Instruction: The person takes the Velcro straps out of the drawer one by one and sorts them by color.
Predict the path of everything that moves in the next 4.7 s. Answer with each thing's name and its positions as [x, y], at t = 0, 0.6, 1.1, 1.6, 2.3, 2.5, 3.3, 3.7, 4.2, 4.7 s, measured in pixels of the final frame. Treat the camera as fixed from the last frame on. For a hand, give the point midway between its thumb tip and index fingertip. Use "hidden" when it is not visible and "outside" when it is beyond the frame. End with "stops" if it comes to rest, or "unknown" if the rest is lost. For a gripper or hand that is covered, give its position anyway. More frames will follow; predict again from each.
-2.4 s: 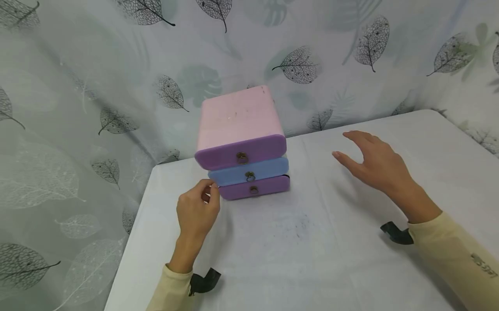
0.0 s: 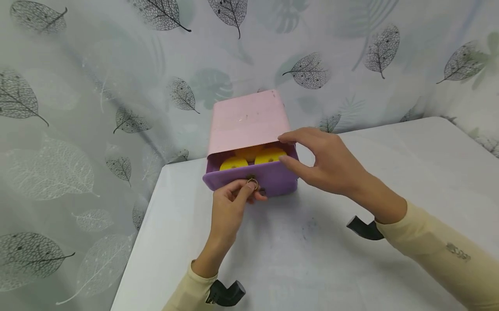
purple drawer with ring pull: [250, 174] [251, 174] [252, 185] [253, 197] stops
yellow Velcro strap roll: [271, 157] [271, 157] [271, 157] [271, 157] [272, 188] [273, 184] [274, 177] [273, 173] [278, 167] [286, 164]
left hand: [259, 186] [259, 189] [260, 199] [261, 212] stops
right hand: [283, 152] [271, 150] [271, 153] [270, 163] [272, 187] [272, 183] [270, 178] [271, 173] [272, 167] [282, 161]

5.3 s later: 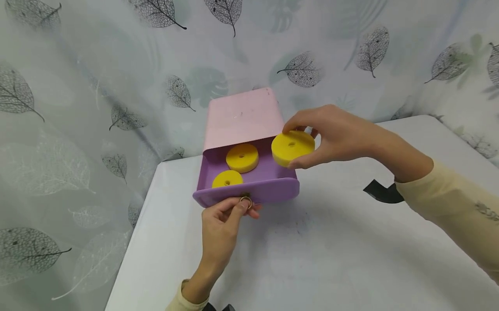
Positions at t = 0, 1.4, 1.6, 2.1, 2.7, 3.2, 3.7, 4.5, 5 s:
yellow Velcro strap roll: [293, 148] [318, 143] [318, 145] [317, 154] [321, 159] [321, 164] [322, 162] [321, 160] [318, 160]
right hand: [291, 153] [316, 147] [317, 148] [314, 157] [319, 162] [319, 166] [320, 164] [320, 161] [317, 160]

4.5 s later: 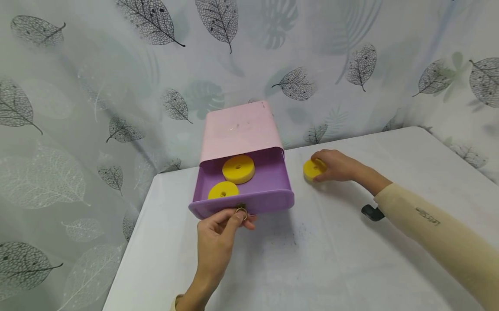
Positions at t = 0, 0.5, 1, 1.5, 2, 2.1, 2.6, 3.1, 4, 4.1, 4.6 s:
right hand: [315, 170] [312, 169] [311, 169] [310, 167] [302, 145] [298, 142] [269, 155] [257, 167] [243, 176] [242, 176] [244, 180]

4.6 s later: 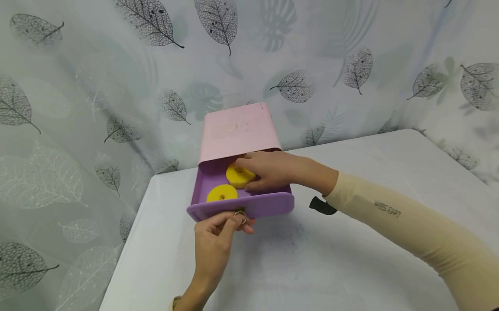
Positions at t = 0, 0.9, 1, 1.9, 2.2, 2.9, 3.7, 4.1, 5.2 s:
yellow Velcro strap roll: [240, 175] [248, 179] [249, 179] [252, 174] [253, 172] [257, 166] [266, 160] [270, 157] [290, 144]
right hand: [242, 181] [249, 184] [249, 185] [251, 179] [252, 177] [255, 171] [265, 164] [269, 162] [287, 149]

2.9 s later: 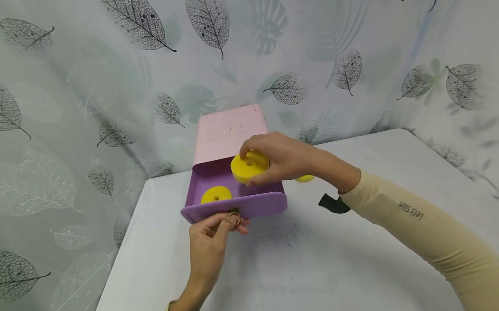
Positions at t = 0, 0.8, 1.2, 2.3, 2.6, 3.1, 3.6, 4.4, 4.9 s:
yellow Velcro strap roll: [249, 168] [259, 161] [263, 158] [283, 145] [287, 142] [295, 138] [302, 137] [313, 136] [320, 140]
right hand: [249, 173] [258, 165] [261, 163] [279, 150] [284, 148] [293, 143] [299, 141] [311, 140] [319, 143]

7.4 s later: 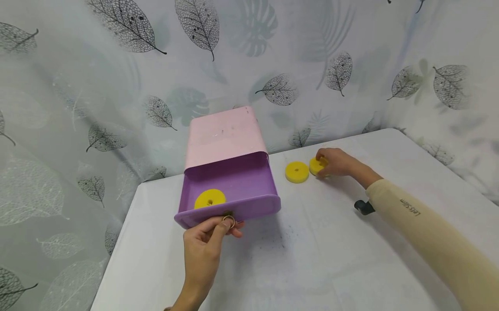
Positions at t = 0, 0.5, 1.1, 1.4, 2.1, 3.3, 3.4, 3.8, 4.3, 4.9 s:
right hand: [319, 168] [319, 167] [290, 143] [275, 148] [243, 167] [209, 203] [207, 205] [210, 203] [212, 202] [215, 195]

